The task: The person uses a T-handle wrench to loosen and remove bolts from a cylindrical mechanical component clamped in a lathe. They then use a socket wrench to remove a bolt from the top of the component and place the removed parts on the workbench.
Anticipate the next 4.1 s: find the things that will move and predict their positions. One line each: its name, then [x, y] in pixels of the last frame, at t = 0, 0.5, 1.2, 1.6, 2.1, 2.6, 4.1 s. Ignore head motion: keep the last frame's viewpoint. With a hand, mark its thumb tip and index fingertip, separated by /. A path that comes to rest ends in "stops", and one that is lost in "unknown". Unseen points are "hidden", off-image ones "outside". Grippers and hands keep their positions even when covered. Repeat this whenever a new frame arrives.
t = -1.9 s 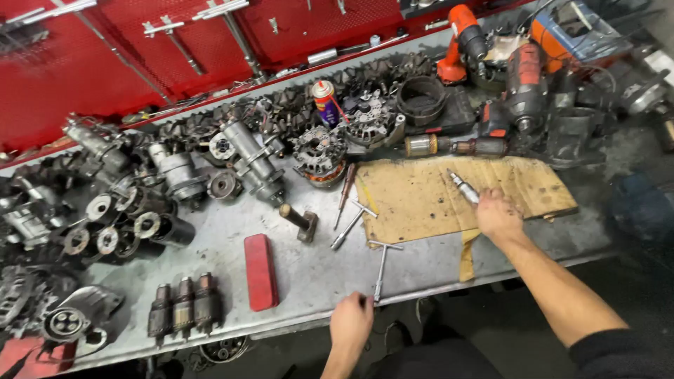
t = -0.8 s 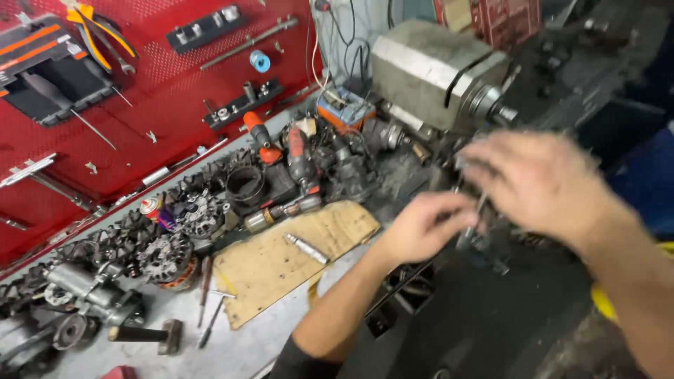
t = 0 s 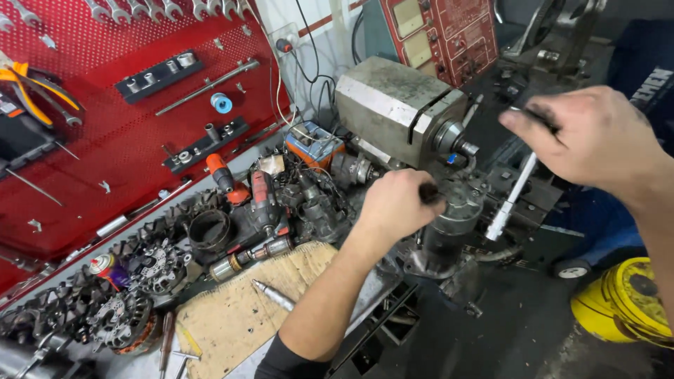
chrome T-handle socket wrench: [523, 177] [516, 181] [494, 154] [503, 162] [519, 162] [537, 173] [563, 190]
left hand: [436, 207]/[428, 194] [434, 197]/[415, 190] [442, 198]/[424, 201] [436, 203]/[433, 193] [437, 201]/[443, 189] [446, 194]/[439, 192] [448, 187]/[442, 182]
right hand: [512, 118]/[555, 140] [511, 115]/[543, 138] [488, 85]/[519, 95] [504, 94]/[526, 115] [513, 97]/[538, 118] [535, 109]/[559, 132] [569, 134]/[580, 135]

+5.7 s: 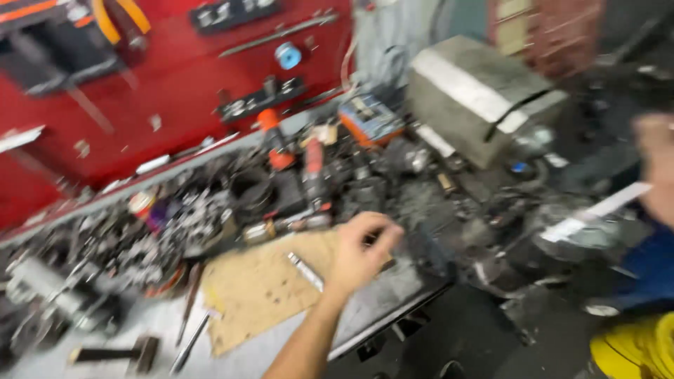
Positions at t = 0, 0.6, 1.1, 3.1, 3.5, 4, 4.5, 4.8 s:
chrome T-handle socket wrench: [606, 206] [598, 171] [625, 163] [337, 333] outside [339, 328] outside outside
small metal bracket with wire: hidden hidden hidden [480, 270] [353, 251] stops
left hand: [396, 234]/[394, 231] [588, 209]/[594, 194] [592, 222]/[589, 191] [354, 327]/[352, 343] [305, 378]/outside [367, 346]/[353, 343] [659, 248]/[640, 219] outside
right hand: [642, 141]/[634, 132] [602, 115]/[643, 123] outside/[634, 106] [462, 278]/[459, 267] [348, 239]/[352, 235] [356, 302]/[343, 289] outside outside

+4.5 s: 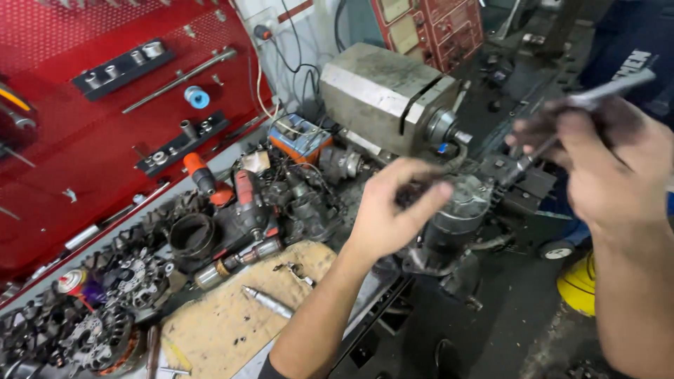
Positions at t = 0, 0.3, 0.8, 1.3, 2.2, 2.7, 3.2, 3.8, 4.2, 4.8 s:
chrome T-handle socket wrench: [546, 145] [511, 138] [510, 127] [510, 115] [511, 124] [520, 126] [522, 131] [523, 127] [526, 133] [517, 133]
left hand: [450, 193]/[440, 173] [500, 140]/[482, 106] [500, 115]/[496, 109] [550, 48]/[602, 72] [514, 137]/[521, 123] [521, 155]/[522, 141] [517, 175]/[522, 146] [527, 173]/[520, 147] [522, 176]/[509, 153] [520, 166]/[522, 142]
right hand: [560, 121]/[549, 110] [506, 128]/[501, 122] [504, 109]/[510, 75] [488, 108]/[494, 101] [552, 73]/[519, 115] [538, 110]/[513, 110] [566, 107]/[523, 94] [559, 96]/[498, 92] [520, 74]/[573, 74] [533, 104]/[508, 83]

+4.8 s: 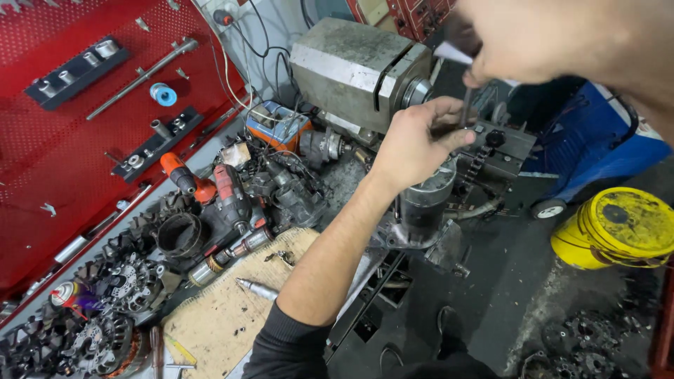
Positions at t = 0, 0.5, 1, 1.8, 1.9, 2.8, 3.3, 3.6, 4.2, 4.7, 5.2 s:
chrome T-handle socket wrench: [467, 107] [478, 97] [468, 107] [462, 112] [459, 109] [471, 99] [468, 111] [477, 98] [467, 107] [479, 107] [473, 98]
left hand: [471, 142]/[471, 117] [476, 146]/[469, 117] [462, 144]/[482, 109] [468, 148]/[461, 117] [458, 142]/[472, 112] [467, 147]/[469, 120] [472, 146]/[477, 111] [478, 150]/[470, 126] [468, 143]/[492, 114] [487, 150]/[464, 130] [483, 150]/[461, 136]
right hand: [480, 75]/[453, 55] [468, 34]/[540, 21] [491, 70]/[423, 36] [430, 54]/[509, 70] [426, 58]/[485, 70] [459, 47]/outside [483, 76]/[472, 40] [515, 6]/outside [495, 88]/[462, 52] [458, 55]/[526, 46] [437, 38]/[484, 12]

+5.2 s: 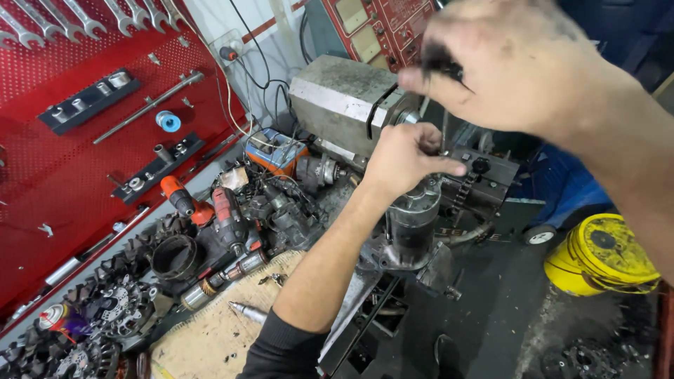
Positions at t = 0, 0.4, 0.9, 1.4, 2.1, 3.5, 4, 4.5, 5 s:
chrome T-handle socket wrench: [445, 126] [446, 131] [456, 124] [457, 119] [444, 126] [491, 139] [467, 172] [476, 164] [468, 169]
left hand: [459, 172]/[439, 159] [448, 165]/[458, 137] [469, 166]/[435, 154] [448, 141]/[435, 139] [455, 155]/[432, 143] [396, 203]/[404, 185] [394, 210]/[367, 205] [387, 205]/[376, 191] [384, 211]/[366, 198]
right hand: [409, 77]/[447, 56] [451, 82]/[453, 65] [519, 86]/[493, 57] [425, 131]/[430, 114] [428, 133]/[419, 120] [466, 153]/[466, 144] [437, 188]/[442, 159] [452, 178]/[439, 150] [447, 184]/[449, 159]

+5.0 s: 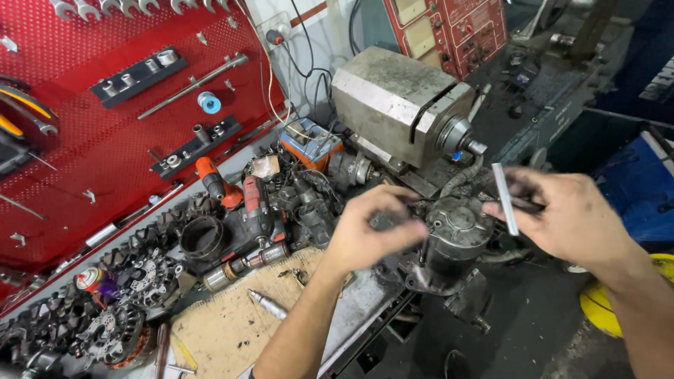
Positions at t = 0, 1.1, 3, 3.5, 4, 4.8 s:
chrome T-handle socket wrench: [522, 204] [509, 206] hidden hidden [662, 318] hidden
left hand: [423, 241]/[403, 223] [439, 244]/[406, 229] [431, 235]/[405, 223] [388, 234]/[391, 227] [423, 263]/[408, 224] [421, 346]/[426, 323]

